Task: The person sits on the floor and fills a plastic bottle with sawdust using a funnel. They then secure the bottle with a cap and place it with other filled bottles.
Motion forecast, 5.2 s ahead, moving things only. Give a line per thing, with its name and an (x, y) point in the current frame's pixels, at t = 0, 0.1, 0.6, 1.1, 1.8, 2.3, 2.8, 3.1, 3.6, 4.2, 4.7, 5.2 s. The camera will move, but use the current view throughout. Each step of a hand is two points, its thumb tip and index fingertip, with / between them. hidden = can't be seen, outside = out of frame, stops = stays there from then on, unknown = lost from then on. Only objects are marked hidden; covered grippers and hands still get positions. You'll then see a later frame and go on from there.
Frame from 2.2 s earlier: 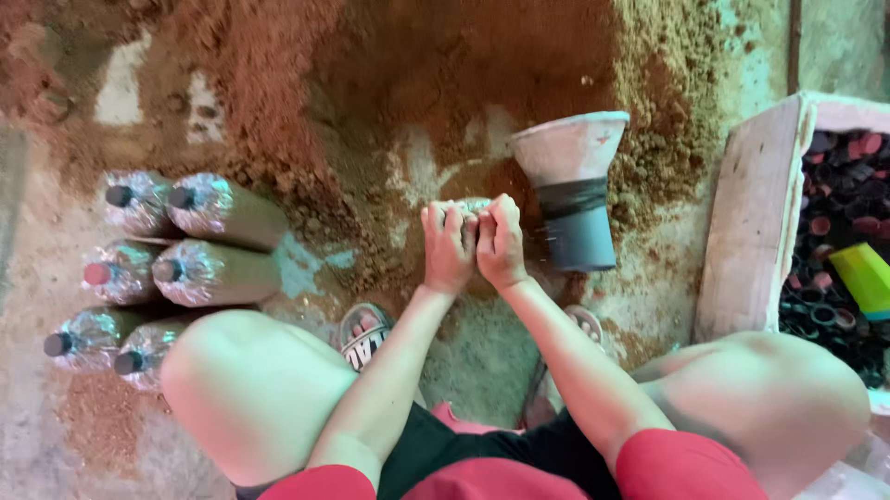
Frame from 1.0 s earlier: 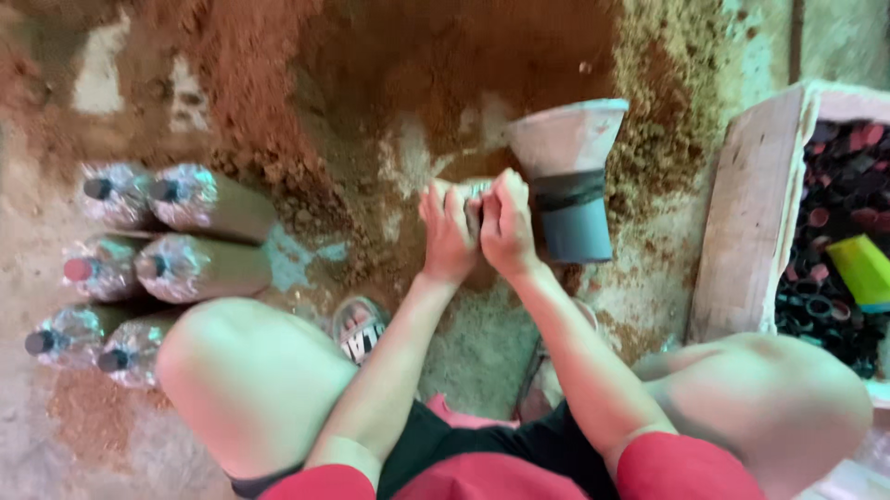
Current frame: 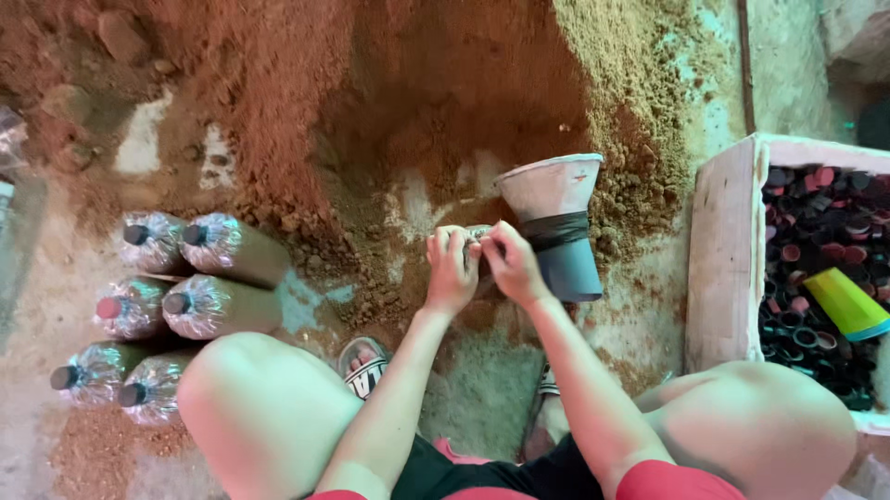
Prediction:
left hand: (479, 244)/(468, 247) (488, 243)/(476, 236) (462, 247)/(444, 257) (460, 270)/(461, 235) (472, 285)/(473, 283) (455, 286)/(454, 262) (503, 291)/(486, 252) (486, 272)/(481, 251) (473, 252)/(477, 248) (488, 272)/(475, 263) (478, 263)/(464, 263) (476, 262)/(473, 254)
right hand: (483, 238)/(485, 248) (492, 235)/(486, 245) (482, 239)/(478, 212) (509, 212)/(514, 217) (483, 227)/(489, 229) (508, 252)/(515, 229) (494, 276)/(491, 271) (490, 265)/(490, 260) (479, 275)/(491, 263) (485, 257)/(490, 261) (484, 258)/(491, 255) (483, 252)/(489, 253)

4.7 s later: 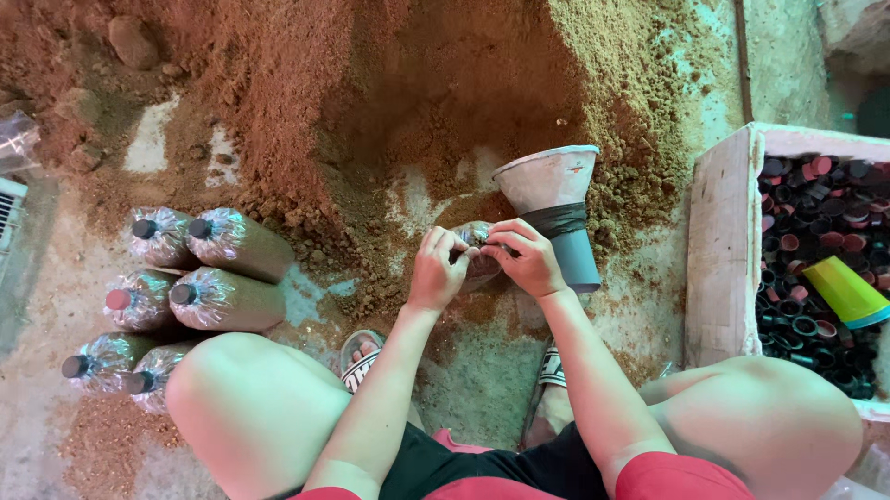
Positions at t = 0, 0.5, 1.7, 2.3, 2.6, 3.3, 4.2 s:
clear plastic bag of sawdust: (476, 250) (475, 250) (472, 262) (480, 264) (481, 267) (482, 261) (477, 269)
left hand: (475, 251)/(461, 251) (473, 250)/(470, 242) (469, 241)/(467, 245) (474, 248)/(470, 233) (481, 248)/(476, 250) (483, 238)/(476, 243) (488, 288)/(473, 273)
right hand: (480, 244)/(487, 242) (480, 240)/(485, 240) (464, 228)/(481, 249) (477, 216)/(489, 247) (481, 224)/(490, 252) (485, 213)/(490, 245) (469, 244)/(473, 208)

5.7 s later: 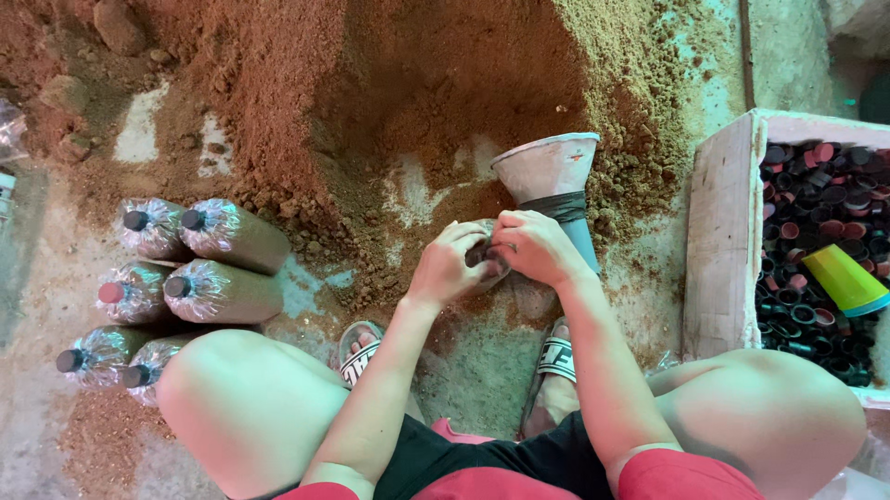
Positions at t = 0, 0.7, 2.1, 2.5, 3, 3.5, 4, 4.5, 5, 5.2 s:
left hand: (492, 266)/(485, 239) (481, 246)/(478, 249) (473, 238)/(478, 237) (468, 240)/(473, 247) (463, 242)/(464, 253) (465, 228)/(466, 237) (467, 224)/(466, 232) (477, 229)/(474, 240) (474, 236)/(467, 226) (477, 229)/(480, 229)
right hand: (496, 247)/(500, 248) (486, 252)/(491, 231) (470, 237)/(483, 245) (464, 243)/(481, 250) (464, 224)/(479, 256) (467, 203)/(485, 243) (475, 197)/(495, 235) (480, 209)/(495, 243) (478, 214)/(491, 244) (477, 215)/(488, 238)

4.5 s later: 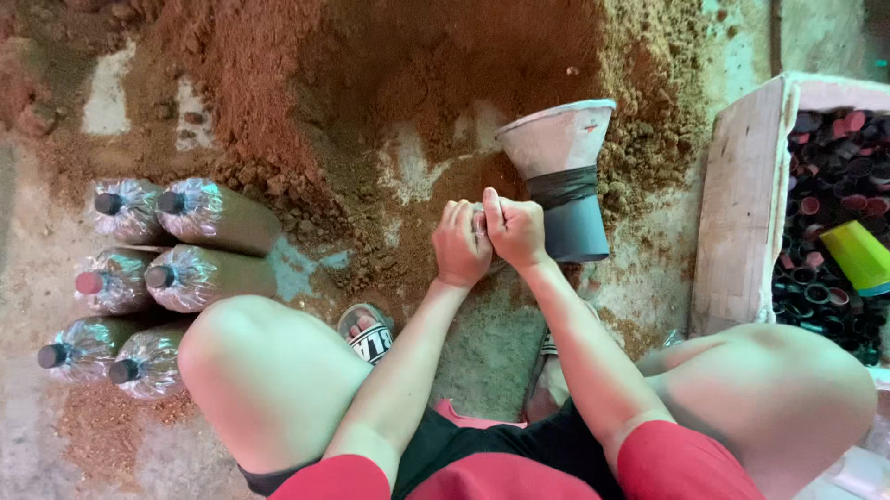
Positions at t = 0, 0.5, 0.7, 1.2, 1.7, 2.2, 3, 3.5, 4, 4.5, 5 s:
clear plastic bag of sawdust: (483, 233) (482, 237) (485, 240) (477, 236) (483, 234) (489, 235) (484, 236) (474, 246) (471, 247) (475, 259) (472, 248)
left hand: (482, 212)/(478, 223) (477, 215)/(470, 205) (481, 210)/(484, 210) (490, 269)/(483, 252) (447, 251)/(444, 245) (514, 258)/(486, 220) (471, 231)/(469, 230) (470, 241)/(466, 233) (481, 261)/(467, 204) (473, 245)/(479, 228) (462, 229)/(469, 227)
right hand: (486, 191)/(501, 227) (483, 194)/(496, 226) (482, 197)/(493, 221) (477, 218)/(485, 198) (517, 218)/(523, 198) (506, 238)/(501, 238) (491, 224)/(495, 227) (468, 247)/(484, 231) (457, 230)/(479, 232) (461, 227)/(487, 244) (451, 211)/(485, 239)

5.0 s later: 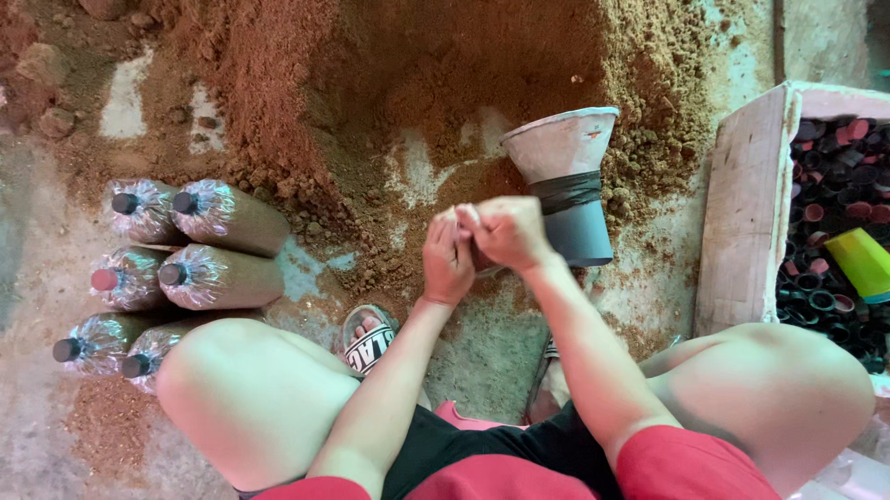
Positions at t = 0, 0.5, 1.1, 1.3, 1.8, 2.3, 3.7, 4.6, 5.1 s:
clear plastic bag of sawdust: (477, 247) (479, 241) (487, 243) (484, 255) (483, 248) (485, 240) (500, 233) (489, 244) (483, 252)
left hand: (467, 228)/(475, 227) (470, 219)/(471, 225) (483, 219)/(480, 222) (474, 233)/(472, 234) (470, 224)/(471, 227) (476, 217)/(482, 202) (502, 234)/(495, 216) (486, 240)/(484, 242) (500, 266)/(485, 213)
right hand: (457, 210)/(490, 237) (457, 196)/(498, 231) (474, 196)/(508, 229) (466, 212)/(493, 241) (465, 194)/(501, 231) (481, 192)/(499, 208) (508, 266)/(509, 236) (478, 244)/(486, 218) (467, 235)/(491, 238)

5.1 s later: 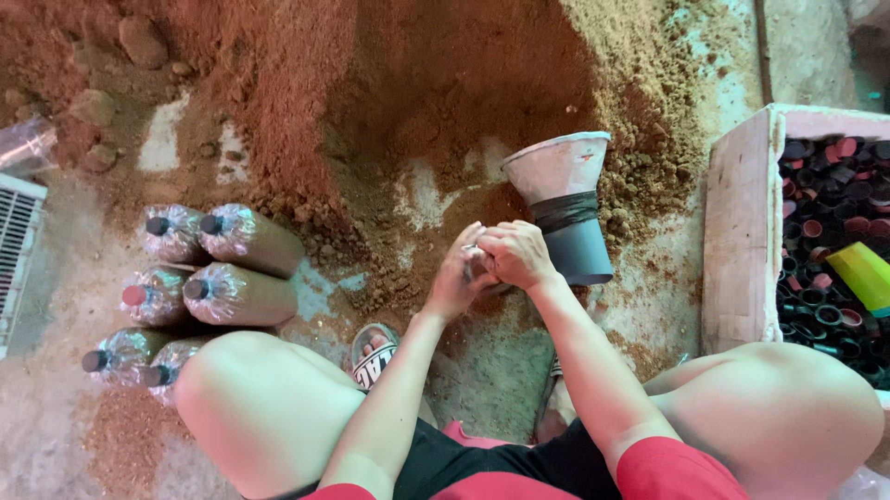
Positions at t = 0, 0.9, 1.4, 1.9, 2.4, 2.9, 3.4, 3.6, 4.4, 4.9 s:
left hand: (501, 280)/(485, 230) (461, 238)/(461, 232) (463, 233)/(471, 240) (464, 250)/(478, 239) (501, 265)/(484, 233) (502, 262)/(482, 229) (498, 253)/(485, 229) (494, 251)/(481, 230) (497, 264)/(490, 234) (499, 254)/(491, 229)
right hand: (468, 250)/(491, 253) (460, 219)/(483, 248) (467, 222)/(490, 255) (483, 280)/(480, 232) (484, 248)/(495, 252) (488, 244)/(486, 241) (488, 227)/(487, 221) (479, 247)/(483, 240) (474, 246)/(482, 253) (470, 241)/(480, 240)

